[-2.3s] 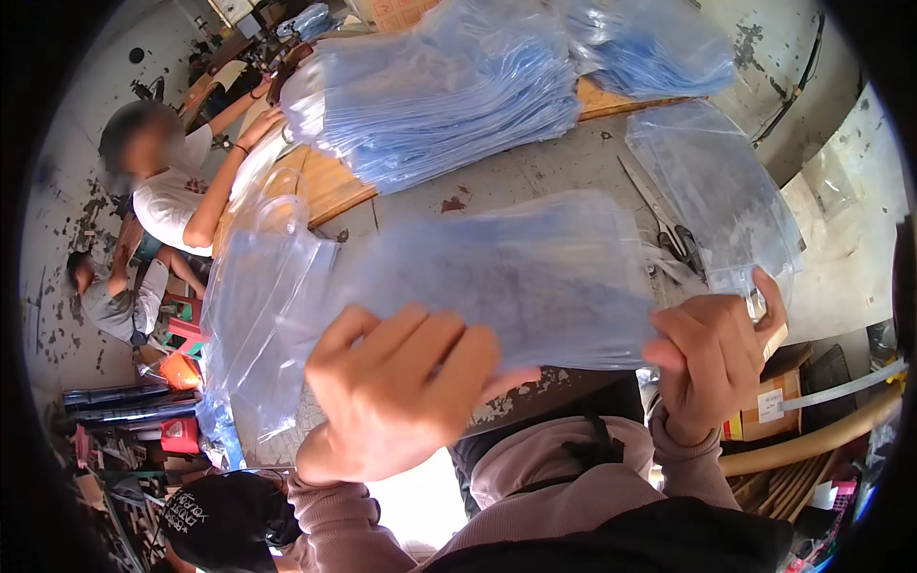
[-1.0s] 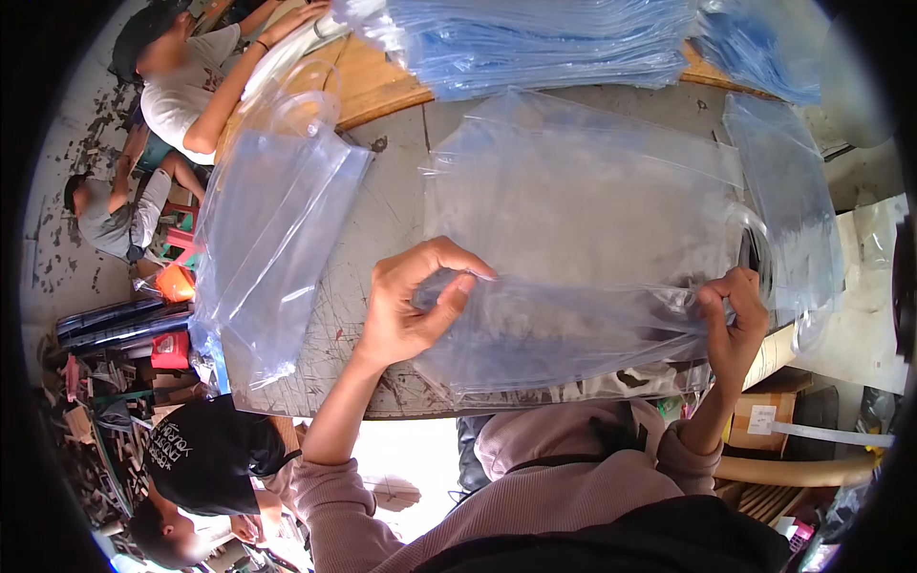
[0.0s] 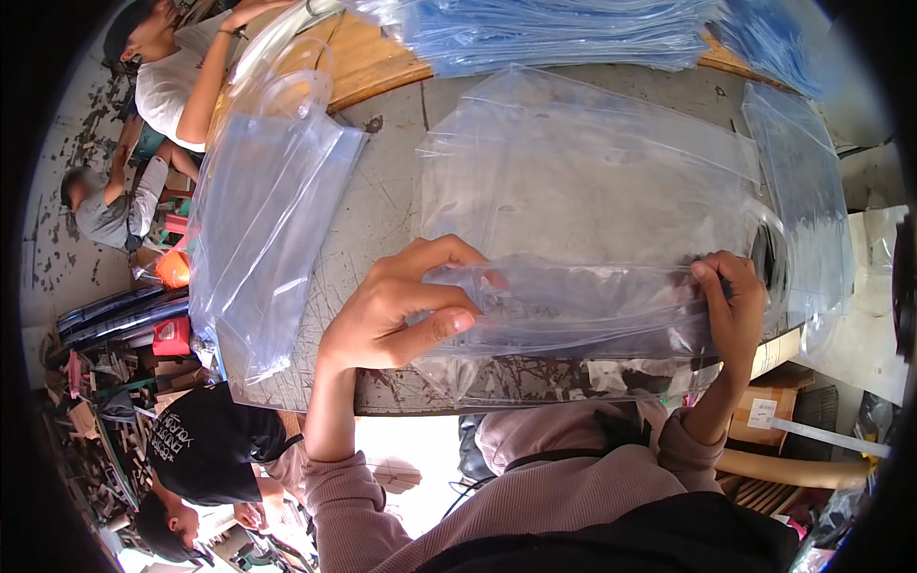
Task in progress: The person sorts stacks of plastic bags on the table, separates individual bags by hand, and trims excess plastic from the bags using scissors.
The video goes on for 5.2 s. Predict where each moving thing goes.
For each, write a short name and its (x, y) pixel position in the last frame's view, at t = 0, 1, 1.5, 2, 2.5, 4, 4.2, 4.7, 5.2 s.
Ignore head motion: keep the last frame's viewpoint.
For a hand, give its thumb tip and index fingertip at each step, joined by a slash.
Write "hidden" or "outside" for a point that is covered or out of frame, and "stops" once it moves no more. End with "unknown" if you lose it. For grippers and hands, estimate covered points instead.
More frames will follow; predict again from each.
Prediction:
clear plastic bag with handles: (580, 305) (591, 268) (596, 193) (582, 185) (586, 186) (589, 191) (590, 188) (601, 179) (560, 121)
clear plastic bag with handles: (580, 318) (595, 282) (587, 294) (587, 294) (587, 294) (587, 294) (587, 294) (597, 302) (619, 330)
thin stack of clear plastic bags: (587, 208) (590, 246) (582, 225) stops
left hand: (475, 332)/(479, 323) (489, 165)/(471, 115) (473, 239)/(476, 240) (476, 230)/(477, 240) (501, 248)/(491, 252) (515, 251)/(517, 222) (512, 256)/(511, 220) (480, 160)/(500, 145) (198, 155)/(219, 105)
right hand: (699, 265)/(699, 275) (658, 194)/(674, 133) (687, 219)/(684, 204) (688, 211)/(690, 200) (676, 219)/(686, 226) (664, 218)/(645, 176) (667, 218)/(650, 182) (669, 229)/(652, 198) (699, 223)/(694, 207)

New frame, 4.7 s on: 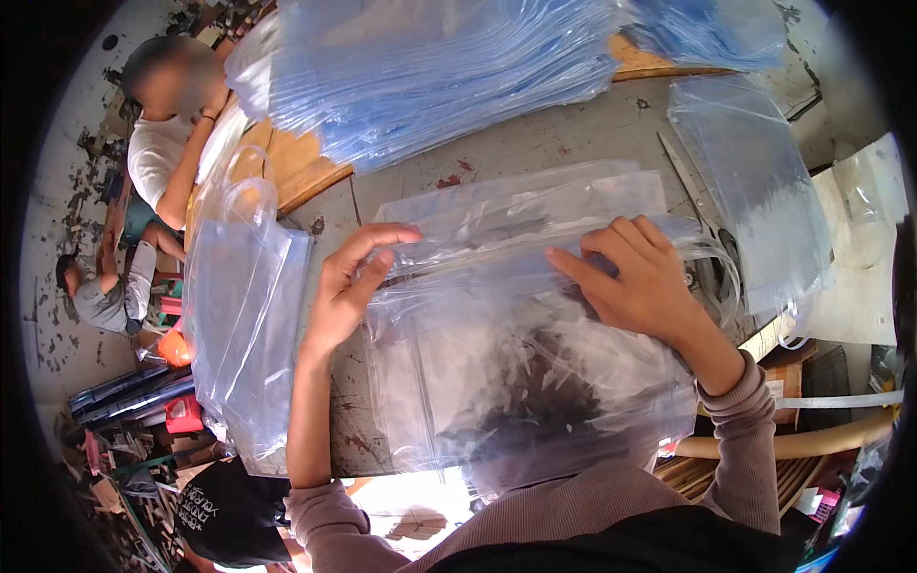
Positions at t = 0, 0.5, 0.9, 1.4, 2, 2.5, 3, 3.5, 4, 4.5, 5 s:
clear plastic bag with handles: (509, 251) (412, 252) (140, 387) hidden hidden hidden hidden hidden hidden hidden hidden
clear plastic bag with handles: (523, 365) (523, 400) (512, 398) (450, 386) (483, 409) (472, 366) (464, 344) (462, 335) (466, 335) (468, 334) (465, 345)
left hand: (397, 259)/(414, 239) (176, 337)/(177, 302) unknown
right hand: (591, 278)/(562, 256) (599, 282)/(586, 271) (486, 253)/(474, 253) (395, 235)/(368, 211) (614, 409)/(588, 377) (614, 398)/(602, 373) (613, 405)/(599, 380) (609, 404)/(599, 386) (610, 403)/(599, 383) (609, 403)/(599, 382) (586, 397)/(601, 381)

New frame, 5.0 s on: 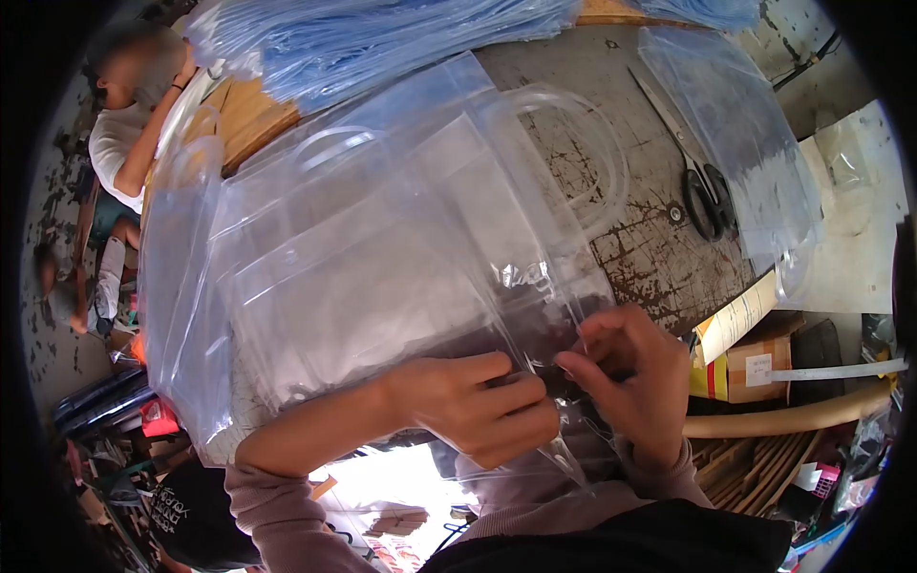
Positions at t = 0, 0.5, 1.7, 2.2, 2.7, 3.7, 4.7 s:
black-handled scissors: (691, 162) (691, 162) (699, 155) (693, 339) (609, 395) (611, 391) (611, 385)
clear plastic bag with handles: (415, 294) (404, 304) (436, 320) (421, 320) stops
left hand: (525, 405)/(518, 401) (541, 391)/(578, 350) (531, 394)/(569, 372) (529, 390)/(569, 365) (511, 406)/(551, 387) (548, 407)/(563, 352) (566, 406)/(582, 362)
right hand: (568, 350)/(586, 329) (589, 316)/(576, 325) (704, 177)/(714, 153) (681, 405)/(687, 337) (577, 460)/(630, 400) (605, 470)/(605, 412) (594, 468)/(604, 399)

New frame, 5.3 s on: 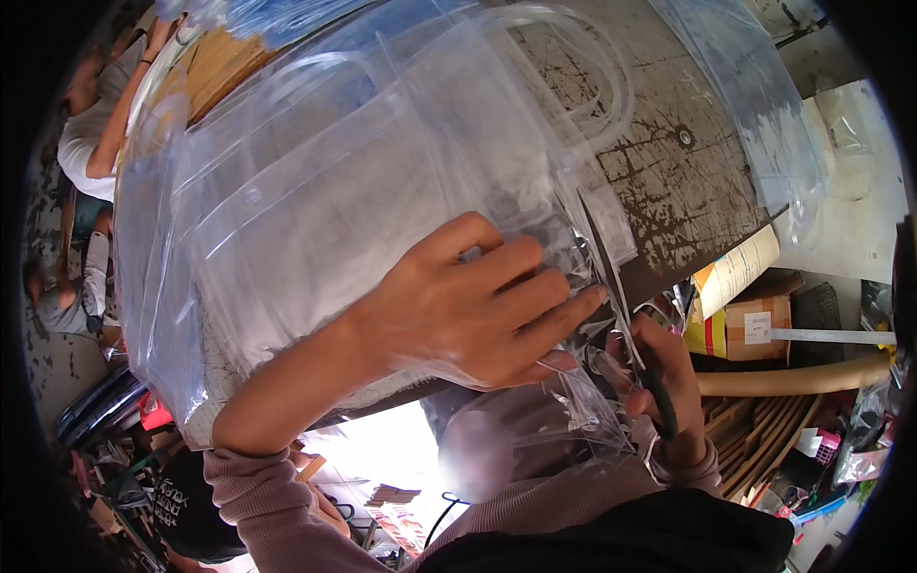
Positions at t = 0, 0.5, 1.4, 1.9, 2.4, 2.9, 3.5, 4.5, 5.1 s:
black-handled scissors: (623, 321) (624, 320) (624, 326) (629, 318) (622, 312) (622, 312) (624, 312) (736, 257) (679, 153)
clear plastic bag with handles: (394, 244) (394, 246) (398, 249) (392, 252) (390, 251) (387, 253) (384, 253) (397, 252) (390, 217)
left hand: (558, 346)/(577, 291) (554, 350)/(580, 292) (553, 363)/(565, 316) (555, 356)/(568, 279) (565, 352)/(566, 286) (583, 362)/(591, 287) (568, 360)/(564, 282) (565, 374)/(586, 300) (573, 373)/(609, 309)
right hand: (623, 419)/(614, 343) (619, 419)/(612, 334) (588, 419)/(630, 338) (635, 424)/(616, 340) (617, 419)/(613, 341) (621, 415)/(614, 339) (623, 425)/(618, 337) (706, 314)/(732, 251) (701, 220)/(717, 181)

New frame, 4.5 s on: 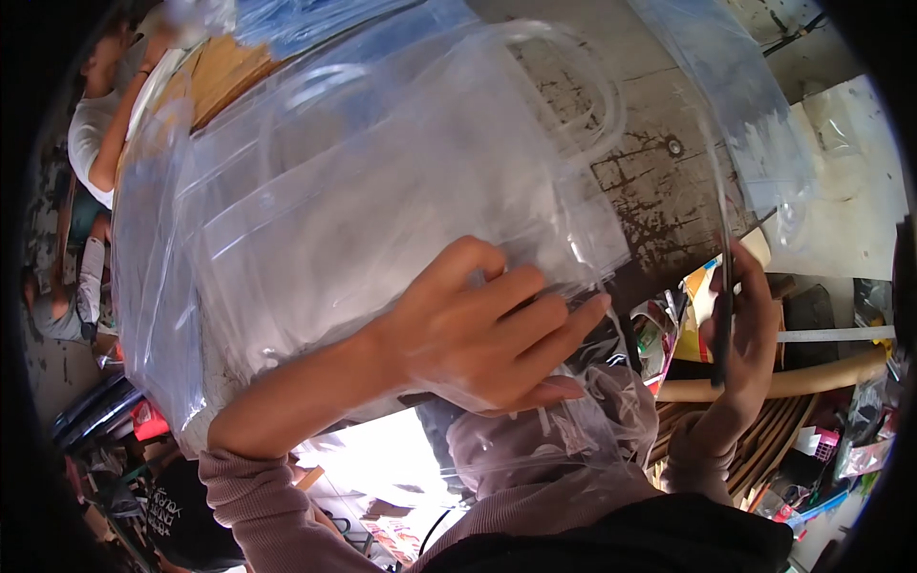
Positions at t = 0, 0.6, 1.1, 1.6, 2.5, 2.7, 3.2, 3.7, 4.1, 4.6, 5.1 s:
black-handled scissors: (725, 258) (668, 162) stops
clear plastic bag with handles: (401, 258) (394, 224) (397, 237) (394, 233) (423, 244) (430, 243) (427, 239) (422, 241) (436, 243) (438, 241) (444, 244)
left hand: (564, 374)/(583, 301) (572, 373)/(604, 310) (568, 371)/(602, 311) (571, 394)/(604, 347) (556, 301)/(605, 263) (552, 303)/(606, 271) (548, 286)/(565, 258) (549, 291)/(584, 255) (557, 320)/(611, 274) (555, 327)/(607, 284) (554, 320)/(603, 285)
right hand: (698, 312)/(721, 252) (690, 224)/(704, 186) (614, 300)/(615, 271) (703, 104)/(720, 75) (616, 318)/(610, 279) (618, 317)/(610, 276) (605, 297)/(615, 245) (613, 286)/(613, 247) (620, 290)/(620, 248) (610, 362)/(623, 301) (615, 352)/(625, 298)

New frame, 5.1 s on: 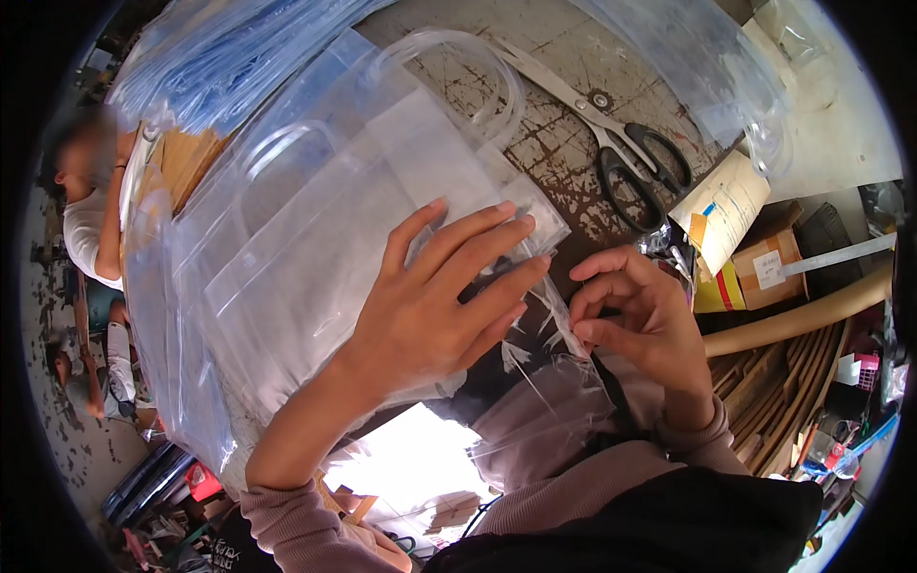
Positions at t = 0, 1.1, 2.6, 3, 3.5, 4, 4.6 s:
black-handled scissors: (603, 123) (603, 123) (603, 123) (604, 126) (657, 182) (645, 319) (653, 317)
clear plastic bag with handles: (380, 265) (366, 275) (354, 267) (356, 269) (356, 267) (409, 245) (439, 245)
left hand: (506, 310)/(541, 265) (456, 346)/(452, 365) (474, 350)/(529, 322) (478, 337)/(513, 324) (480, 326)/(517, 308) (546, 325)/(600, 285) (569, 340)/(624, 286)
right hand: (576, 330)/(577, 272) (568, 327)/(568, 315) (547, 279)/(539, 304) (643, 160)/(646, 114) (681, 234)/(675, 177) (633, 385)/(628, 324) (661, 392)/(631, 331)

